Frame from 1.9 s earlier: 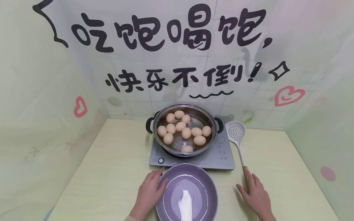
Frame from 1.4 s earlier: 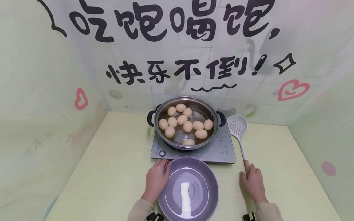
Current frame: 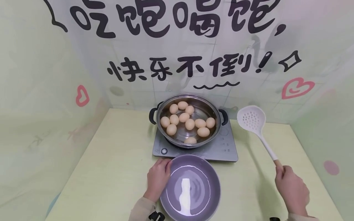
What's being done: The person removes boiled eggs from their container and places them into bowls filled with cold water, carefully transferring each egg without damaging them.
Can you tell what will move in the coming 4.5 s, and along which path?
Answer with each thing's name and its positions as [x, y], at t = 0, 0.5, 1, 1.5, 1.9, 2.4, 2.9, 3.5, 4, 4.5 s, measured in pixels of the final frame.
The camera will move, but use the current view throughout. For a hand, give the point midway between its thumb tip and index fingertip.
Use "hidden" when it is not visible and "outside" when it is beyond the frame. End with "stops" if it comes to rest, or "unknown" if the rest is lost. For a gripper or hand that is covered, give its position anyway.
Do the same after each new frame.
white slotted spoon with wooden handle: [263, 139] [243, 132] [220, 136] [216, 140] [213, 140] [210, 140] [208, 141] [208, 141] [210, 142] [223, 152]
brown egg: [190, 141] [190, 141] [190, 141] [189, 141] [187, 141] [183, 139] [180, 137] [178, 135] [180, 132] [190, 140]
right hand: [274, 168] [270, 163] [249, 153] [243, 153] [239, 155] [235, 155] [232, 155] [229, 155] [233, 159] [252, 177]

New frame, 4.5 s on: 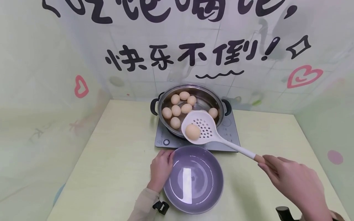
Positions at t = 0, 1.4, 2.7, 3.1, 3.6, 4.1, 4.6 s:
white slotted spoon with wooden handle: [226, 143] [226, 170] [223, 141] [210, 120] [204, 121] [205, 129] [207, 130]
brown egg: [192, 131] [193, 165] [199, 196] stops
brown egg: [175, 123] [175, 123] [175, 123] [175, 123] [173, 124] [179, 128] [181, 128]
right hand: [256, 167] [251, 191] [251, 164] [232, 140] [223, 136] [225, 142] [227, 145]

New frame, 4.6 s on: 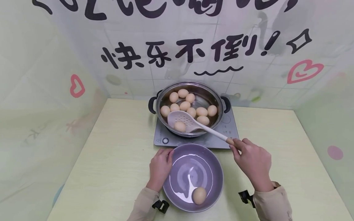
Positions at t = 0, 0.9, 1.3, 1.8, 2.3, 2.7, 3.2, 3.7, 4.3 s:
white slotted spoon with wooden handle: [206, 128] [207, 131] [216, 135] [228, 156] [232, 173] [227, 177] [221, 177] [220, 174] [224, 155]
brown egg: [180, 126] [183, 119] [197, 121] [193, 147] [201, 160] [194, 170] [188, 180] [186, 197] [186, 197]
right hand: [226, 142] [229, 148] [239, 155] [256, 176] [262, 189] [254, 191] [250, 190] [249, 188] [258, 175]

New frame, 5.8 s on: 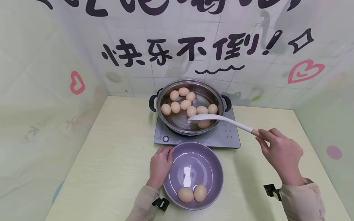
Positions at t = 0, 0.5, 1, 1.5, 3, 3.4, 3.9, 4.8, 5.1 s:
white slotted spoon with wooden handle: [226, 120] [222, 123] [218, 125] [215, 126] [216, 127] [226, 131] [232, 162] [223, 172] [222, 171]
brown egg: [204, 123] [198, 127] [194, 128] [189, 127] [187, 123] [194, 126] [197, 160] [192, 177] [192, 179]
right hand: [252, 134] [249, 137] [244, 139] [239, 140] [241, 143] [255, 151] [266, 184] [250, 187] [249, 185]

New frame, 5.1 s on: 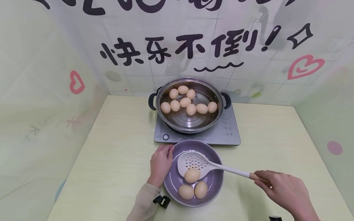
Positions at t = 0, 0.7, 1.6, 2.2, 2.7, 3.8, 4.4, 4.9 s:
white slotted spoon with wooden handle: [222, 168] [222, 160] [229, 112] [219, 108] [214, 112] [213, 124] stops
brown egg: [192, 176] [187, 165] stops
brown egg: [191, 109] [191, 109] [191, 109] [191, 109] [192, 116] [191, 126] [188, 125] [185, 123]
right hand: [249, 182] [252, 172] [253, 136] [238, 123] [235, 126] [236, 137] [234, 138] [230, 140]

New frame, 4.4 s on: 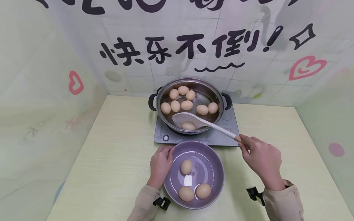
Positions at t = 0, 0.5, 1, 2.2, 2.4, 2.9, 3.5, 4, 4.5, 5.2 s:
white slotted spoon with wooden handle: [212, 125] [211, 126] [212, 127] [230, 153] [231, 161] [230, 172] [226, 170] [224, 165] [227, 152] [219, 109]
brown egg: [189, 126] [185, 124] [184, 122] [197, 148] [199, 156] [198, 171] [196, 174] [191, 175] stops
right hand: [235, 140] [231, 142] [231, 143] [256, 171] [257, 178] [256, 187] [252, 184] [254, 180] [258, 170] [242, 131]

